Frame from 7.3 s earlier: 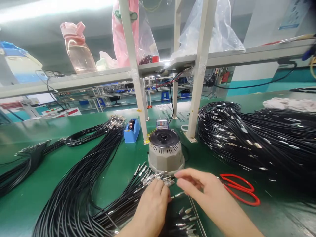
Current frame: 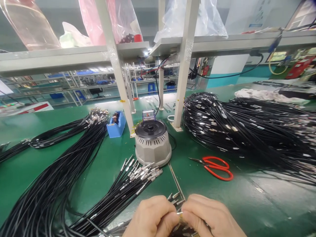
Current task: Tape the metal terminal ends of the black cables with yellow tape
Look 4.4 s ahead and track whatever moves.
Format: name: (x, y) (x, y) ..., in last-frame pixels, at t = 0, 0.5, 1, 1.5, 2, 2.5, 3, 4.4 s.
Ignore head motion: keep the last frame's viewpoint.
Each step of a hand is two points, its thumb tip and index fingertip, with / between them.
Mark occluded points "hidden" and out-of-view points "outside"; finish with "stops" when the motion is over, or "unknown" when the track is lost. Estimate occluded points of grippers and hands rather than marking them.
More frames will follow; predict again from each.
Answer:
black cable with metal terminal: hidden hidden hidden (144, 189) (140, 193) (148, 190) (141, 182) (155, 188)
left hand: (178, 214)/(173, 224) (179, 210)/(174, 226) (130, 214)/(132, 219) (138, 191)/(140, 196) (141, 189)/(141, 203) (142, 196)/(146, 202) (137, 187)/(140, 198) (157, 199)/(157, 192)

